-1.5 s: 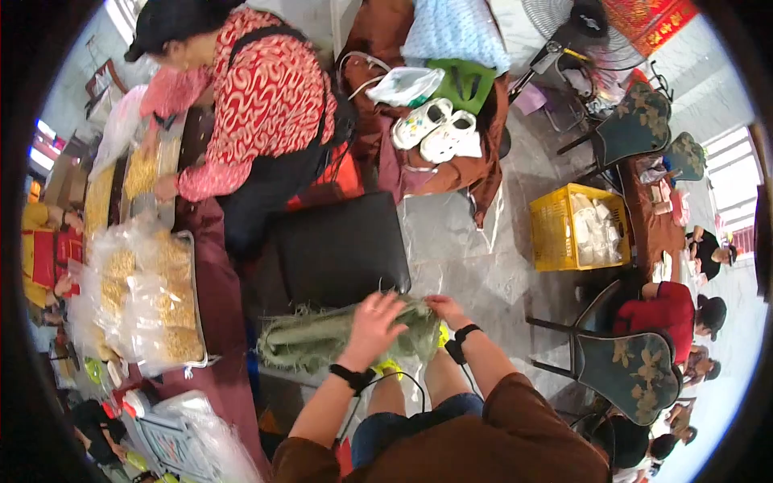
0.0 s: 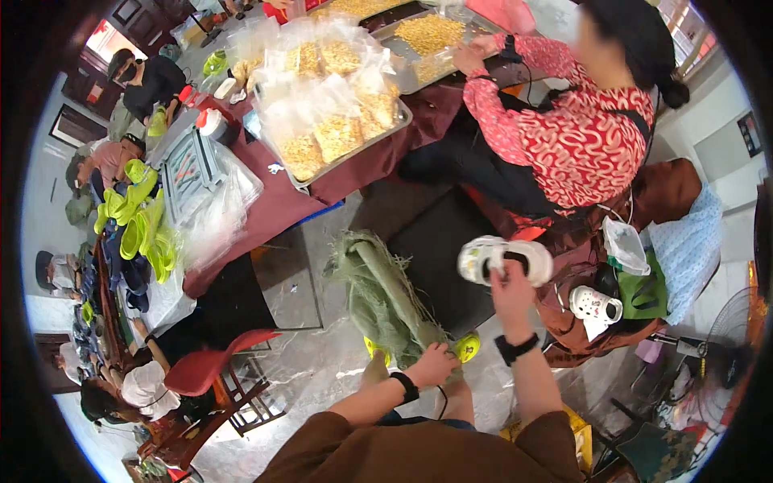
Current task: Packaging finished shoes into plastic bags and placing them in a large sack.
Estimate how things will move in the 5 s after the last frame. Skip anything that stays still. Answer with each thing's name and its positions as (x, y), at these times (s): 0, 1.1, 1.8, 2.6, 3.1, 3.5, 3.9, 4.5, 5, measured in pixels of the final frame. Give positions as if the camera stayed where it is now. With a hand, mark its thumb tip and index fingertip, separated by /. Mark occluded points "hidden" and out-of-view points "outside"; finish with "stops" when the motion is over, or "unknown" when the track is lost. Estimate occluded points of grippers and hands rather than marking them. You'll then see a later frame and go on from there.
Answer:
green woven sack: (384, 302) (376, 301) (376, 316) (392, 311) (399, 306) (394, 303) (393, 302) (399, 291) (399, 291)
white clog: (505, 261) (387, 221) (392, 235) stops
white clog: (594, 305) (594, 305) (594, 305) (595, 330) (493, 345) (471, 342) (470, 342) (472, 341) (477, 337)
left hand: (448, 372)/(460, 363) (460, 371)/(466, 355) (419, 378)/(433, 367) (440, 378)/(441, 360) (440, 391)/(455, 371) (438, 398)/(450, 380) (432, 400)/(444, 386) (400, 362)/(401, 339) (221, 386)/(209, 374)
right hand: (495, 271)/(503, 265) (370, 256)/(364, 243) (600, 325)/(606, 324) (587, 340)/(594, 334) (479, 362)/(488, 352) (450, 368)/(453, 353) (451, 368)/(455, 354) (447, 364)/(469, 347) (462, 354)/(466, 341)

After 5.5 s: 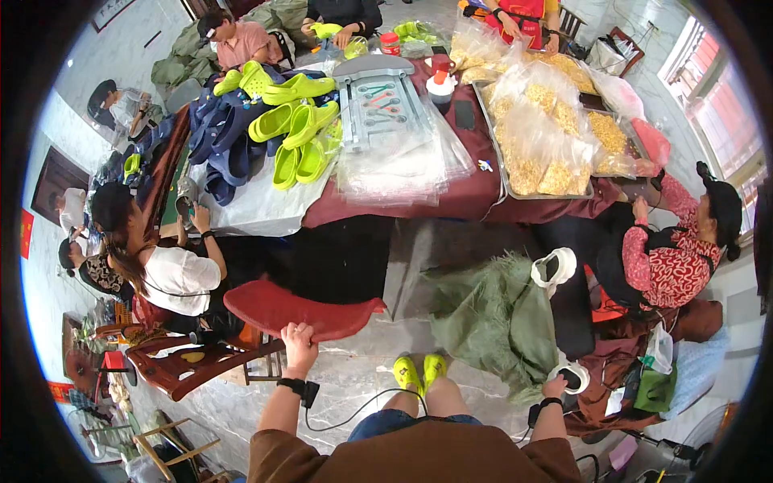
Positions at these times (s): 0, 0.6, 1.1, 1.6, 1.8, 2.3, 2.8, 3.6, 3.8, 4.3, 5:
chair with red back and black seat: (320, 287) (341, 340) (323, 342) (311, 328) (319, 289) (370, 307) (389, 282) (319, 282) hidden hidden hidden
left hand: (313, 340)/(312, 336) (332, 423)/(330, 411) (328, 423)/(327, 407) (339, 377)/(340, 372) (337, 334)/(339, 331) (281, 287)/(280, 289) (303, 287)/(301, 289) (301, 304)/(313, 308) (280, 305)/(301, 310) (302, 288)/(304, 292) (345, 183)/(331, 151)
right hand: (547, 384)/(558, 376) (523, 316)/(534, 322) (542, 290)/(544, 286) (519, 262)/(519, 263) (495, 256)/(497, 261) (446, 306)/(447, 311) (445, 306)/(448, 302) (413, 313)/(419, 320) (413, 326)/(413, 329) (405, 292)/(407, 291) (370, 140)/(391, 117)

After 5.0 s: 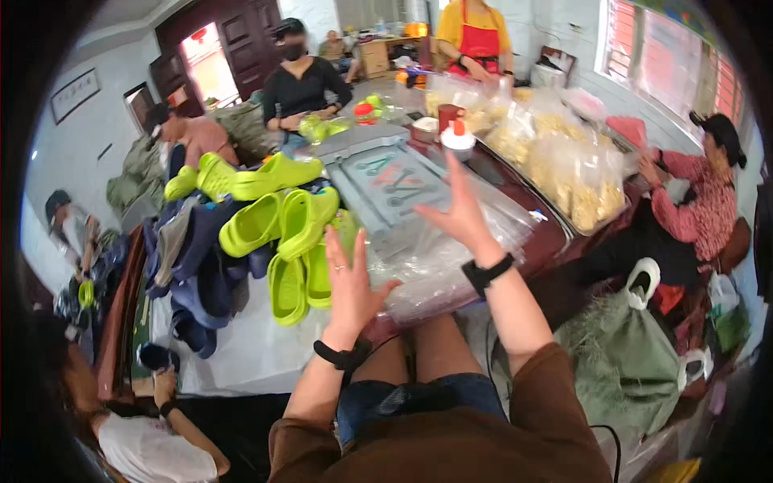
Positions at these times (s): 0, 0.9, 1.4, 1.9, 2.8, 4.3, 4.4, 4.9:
clear plastic bag: (441, 260) (441, 260) (427, 273) (408, 286) (297, 302) (300, 250) (350, 216) (384, 226)
lime green clog with charms: (307, 220) (307, 220) (307, 220) (307, 220) (307, 220) (436, 188) (471, 194) (480, 228)
left hand: (389, 279)/(362, 231) (396, 323)/(399, 298) (394, 332)/(400, 323) (385, 348)/(383, 335) (318, 361)/(335, 360) (336, 295)/(325, 259) (363, 266)/(348, 230) (416, 280)/(421, 254)
right hand: (421, 198)/(442, 158) (452, 311)/(458, 280) (448, 310)/(448, 302) (443, 321)/(449, 310) (349, 320)/(348, 281) (441, 238)/(433, 224) (475, 247)/(466, 230) (527, 292)/(524, 258)

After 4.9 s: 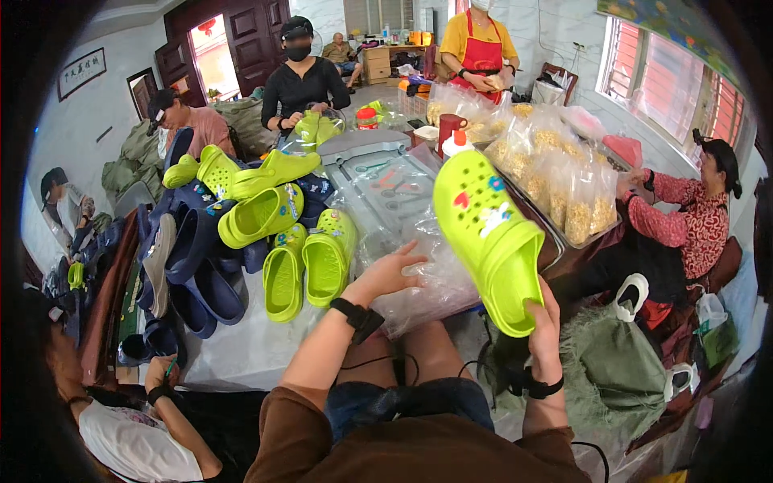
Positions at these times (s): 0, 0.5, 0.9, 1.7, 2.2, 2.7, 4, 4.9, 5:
clear plastic bag: (393, 229) (402, 225) (320, 209) (299, 246) (296, 255) (305, 243) (331, 260) (318, 269) (320, 270)
lime green clog with charms: (488, 239) (437, 315) (441, 298) (409, 349) (404, 344) (388, 327) (338, 259) (308, 296) (310, 296)
left hand: (419, 285)/(426, 261) (382, 283)/(396, 252) (339, 262)/(344, 225) (337, 288)/(344, 290) (335, 294)/(337, 272) (375, 297)/(379, 270) (405, 341)/(400, 306) (331, 353)/(306, 344) (338, 362)/(315, 351)
right hand: (529, 304)/(528, 272) (513, 343)/(498, 316) (514, 340)/(503, 310) (484, 356)/(467, 332) (477, 358)/(462, 331) (451, 363)/(438, 330) (377, 325)/(391, 292) (340, 323)/(354, 314) (339, 322)/(351, 309)

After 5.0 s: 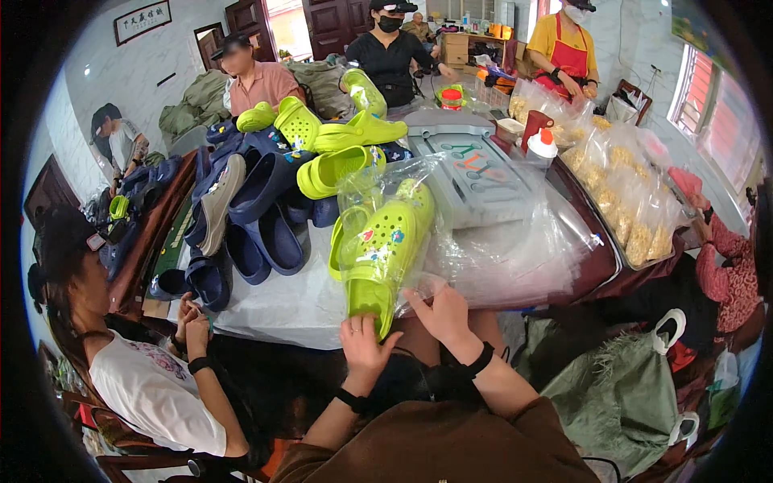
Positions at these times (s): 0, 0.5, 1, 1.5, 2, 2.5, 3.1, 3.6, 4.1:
clear plastic bag: (399, 235) (378, 241) (394, 255) (349, 271) (336, 246) (423, 228) (444, 231) (391, 239) (416, 239)
lime green clog with charms: (380, 260) (348, 252) (356, 254) (331, 273) (337, 256) (465, 245) (436, 239) (393, 236) (408, 241)
lime green clog with charms: (415, 203) (415, 203) (415, 203) (415, 203) (407, 222) (547, 294) (617, 286) (539, 262) (511, 225)
left hand: (393, 331)/(373, 316) (383, 314)/(367, 304) (375, 315)/(360, 310) (342, 326)/(320, 306) (339, 336)/(312, 307) (403, 346)/(404, 318) (443, 297)/(436, 278) (416, 272)/(410, 263) (420, 265)/(422, 261)
right hand: (409, 291)/(421, 280) (430, 308)/(429, 319) (473, 324)/(472, 341) (417, 312)/(424, 312) (399, 276)/(401, 260) (516, 301)/(518, 284) (595, 340)/(597, 324) (510, 354)/(530, 336) (457, 290)/(477, 272)

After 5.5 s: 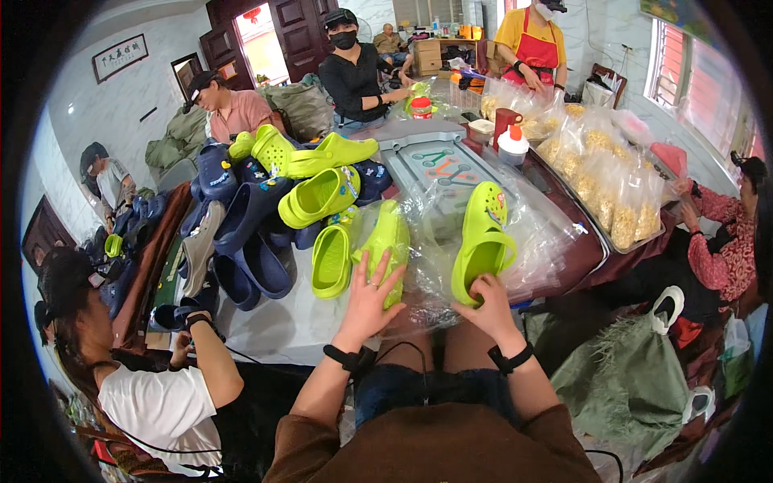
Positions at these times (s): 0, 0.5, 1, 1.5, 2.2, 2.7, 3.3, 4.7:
clear plastic bag: (405, 254) (412, 257) (411, 248) (405, 243) (393, 253) (397, 254) (398, 260) (393, 268)
lime green clog with charms: (385, 248) (388, 237) (387, 235) (384, 233) (382, 247) (371, 250) (367, 258) (376, 273)
lime green clog with charms: (483, 243) (504, 262) (473, 350) (481, 327) (454, 315) (427, 278) (409, 275) (412, 265)
left hand: (402, 307)/(404, 268) (414, 299)/(418, 265) (427, 288)/(420, 258) (423, 276)/(428, 249) (435, 288)/(447, 260) (426, 304)/(428, 268) (408, 349)/(409, 326) (391, 335)/(368, 307)
right hand: (457, 307)/(477, 298) (509, 324)/(516, 313) (551, 404)/(549, 389) (506, 399)/(515, 378) (465, 379)/(473, 366) (423, 336)/(429, 325) (455, 283)/(457, 267) (420, 328)/(433, 280)

